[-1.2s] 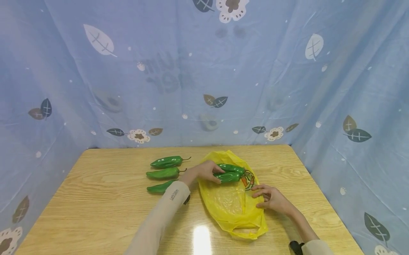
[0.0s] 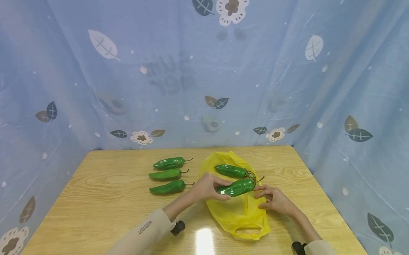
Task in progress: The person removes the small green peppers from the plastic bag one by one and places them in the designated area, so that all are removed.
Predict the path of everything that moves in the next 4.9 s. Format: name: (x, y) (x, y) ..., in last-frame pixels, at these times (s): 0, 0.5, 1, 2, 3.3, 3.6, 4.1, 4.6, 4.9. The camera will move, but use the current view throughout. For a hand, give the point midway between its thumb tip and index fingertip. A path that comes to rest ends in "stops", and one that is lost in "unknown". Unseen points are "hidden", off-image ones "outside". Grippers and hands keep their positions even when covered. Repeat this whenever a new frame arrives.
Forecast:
green pepper: (237, 188) (232, 208) (224, 228) (181, 254) (164, 197) stops
left hand: (233, 193) (228, 213) (219, 232) outside (161, 200) (162, 199) (163, 199) (155, 196) (143, 192)

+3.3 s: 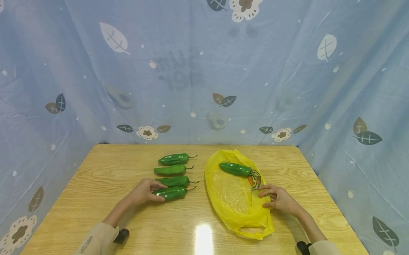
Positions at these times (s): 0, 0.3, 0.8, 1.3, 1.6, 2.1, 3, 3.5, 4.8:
left hand: (166, 195) (167, 195) (168, 195) (160, 191) (148, 188) (140, 197) (188, 229) (215, 231) (237, 169)

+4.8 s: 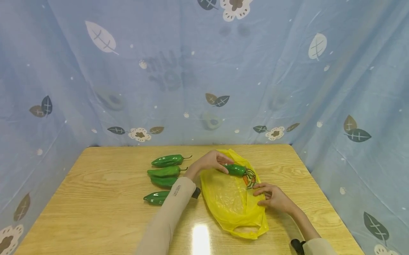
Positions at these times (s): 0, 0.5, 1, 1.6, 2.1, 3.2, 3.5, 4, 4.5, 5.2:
green pepper: (232, 169) (232, 169) (234, 172) (242, 169) (240, 176) (225, 240) outside outside outside (166, 232)
left hand: (232, 169) (228, 169) (229, 171) (237, 170) (234, 180) (217, 243) outside outside outside (160, 236)

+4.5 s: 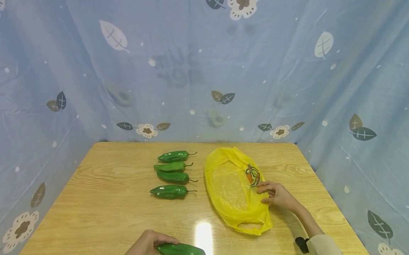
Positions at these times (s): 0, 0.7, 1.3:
green pepper: (181, 251) (172, 224) (171, 215)
left hand: outside (166, 228) (166, 218)

